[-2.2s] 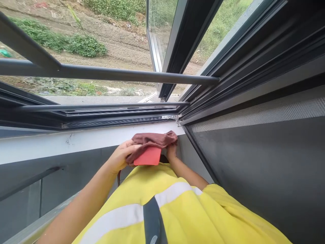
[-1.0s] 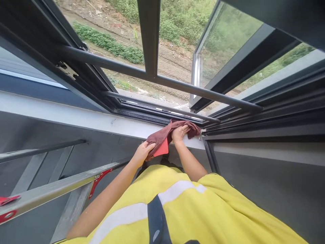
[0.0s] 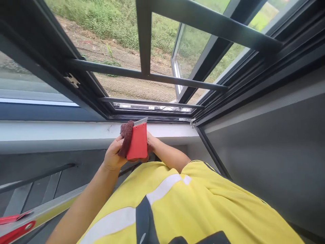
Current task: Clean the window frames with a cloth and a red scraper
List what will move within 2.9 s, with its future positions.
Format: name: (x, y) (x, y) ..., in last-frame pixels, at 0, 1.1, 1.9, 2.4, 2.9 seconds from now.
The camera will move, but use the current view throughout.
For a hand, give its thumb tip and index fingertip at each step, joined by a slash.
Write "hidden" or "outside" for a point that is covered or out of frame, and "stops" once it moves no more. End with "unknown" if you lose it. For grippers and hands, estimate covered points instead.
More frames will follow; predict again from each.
maroon cloth: (126, 138) (172, 131) (170, 131) (169, 130) (171, 128)
red scraper: (138, 140) (161, 135) (158, 134) (158, 136) (161, 135)
left hand: (127, 139)/(128, 138) (156, 133)/(154, 135) (153, 132)/(150, 134) (152, 135)/(150, 136) (155, 134)/(153, 136)

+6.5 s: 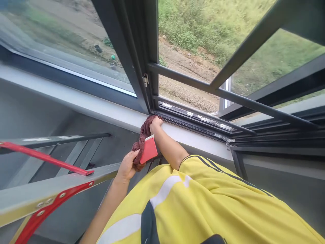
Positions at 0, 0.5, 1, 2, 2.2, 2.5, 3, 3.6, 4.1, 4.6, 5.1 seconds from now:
maroon cloth: (144, 132) (160, 137) (159, 133) (145, 150) (149, 154) (147, 150) (140, 145) (175, 138) (172, 139) (167, 133) (166, 131)
red scraper: (149, 149) (148, 151) (152, 145) (156, 141) (174, 132) (163, 154) (170, 143) (165, 122) (162, 118) (160, 115) hidden
left hand: (142, 150)/(142, 151) (141, 154)/(143, 150) (145, 147)/(146, 146) (146, 143)/(150, 139) (141, 140)/(147, 139) (148, 153)/(146, 149) (130, 140)/(130, 139) (167, 150)/(168, 133) (167, 129)/(173, 131) (159, 121)/(158, 118) (160, 129)/(158, 120)
right hand: (156, 115)/(155, 115) (160, 114)/(157, 112) (159, 116)/(156, 116) (159, 145)/(156, 137) (177, 132)/(174, 130) (164, 153)/(163, 152) (167, 139)/(167, 139) (191, 148)/(189, 150) (167, 117)/(169, 118) (161, 118)/(163, 118) (160, 115)/(161, 115)

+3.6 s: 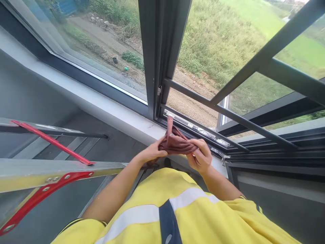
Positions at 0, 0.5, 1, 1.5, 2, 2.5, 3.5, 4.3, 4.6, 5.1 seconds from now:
maroon cloth: (176, 143) (171, 147) (167, 141) (166, 139) (167, 140) (167, 139) (166, 139) stops
red scraper: (170, 126) (165, 124) (163, 123) hidden hidden hidden hidden hidden hidden (162, 116)
left hand: (168, 153)/(170, 139) (168, 137)/(173, 139) (161, 129)/(160, 126) (161, 135)/(161, 127) (162, 136)/(163, 129) (161, 136)/(164, 129) (160, 138)/(162, 130) (159, 137)/(158, 129) (159, 134)/(160, 128) (157, 133)/(158, 126)
right hand: (190, 152)/(189, 154) (170, 125)/(171, 127) (163, 126)/(165, 126) (163, 123)/(164, 124) (162, 121)/(163, 122) (161, 122)/(162, 122) (159, 121)/(161, 123) (161, 120)/(162, 123) (160, 119)/(161, 121) (161, 117)/(162, 119)

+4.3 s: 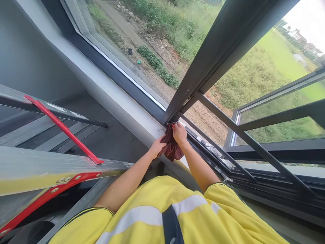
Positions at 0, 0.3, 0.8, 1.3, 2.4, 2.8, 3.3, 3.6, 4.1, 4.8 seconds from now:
left hand: (166, 143)/(165, 133) (167, 140)/(168, 134) (165, 138)/(167, 131) (168, 139)/(170, 131) (170, 141)/(172, 134) stops

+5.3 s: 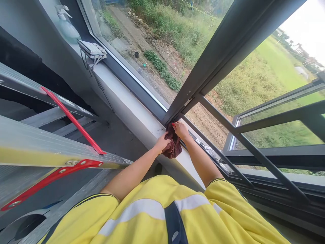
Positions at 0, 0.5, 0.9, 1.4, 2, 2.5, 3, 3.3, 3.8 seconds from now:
red scraper: (174, 125) (170, 125) (171, 126) (171, 125) (171, 124) (171, 124) (172, 125) (173, 125) (178, 135)
left hand: (170, 140)/(169, 131) (169, 141)/(170, 133) (170, 141)/(172, 133) (169, 140)/(170, 132) (169, 140)/(171, 132) (170, 140)/(170, 132) (170, 141)/(170, 133) (170, 141)/(170, 133) (162, 142)/(163, 136)
right hand: (174, 126)/(174, 127) (170, 125)/(170, 127) (171, 125)/(171, 127) (169, 126)/(170, 127) (170, 125)/(170, 126) (171, 125)/(171, 125) (171, 125)/(172, 126) (171, 126)/(172, 126) (178, 133)/(178, 133)

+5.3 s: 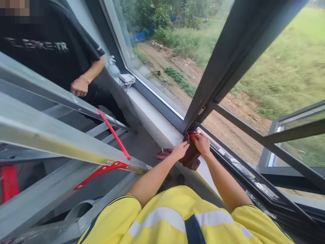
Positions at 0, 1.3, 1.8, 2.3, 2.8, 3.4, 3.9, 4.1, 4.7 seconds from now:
red scraper: (193, 137) (187, 130) stops
left hand: (185, 144)/(186, 141) (191, 147)/(191, 141) (189, 148)/(192, 142) stops

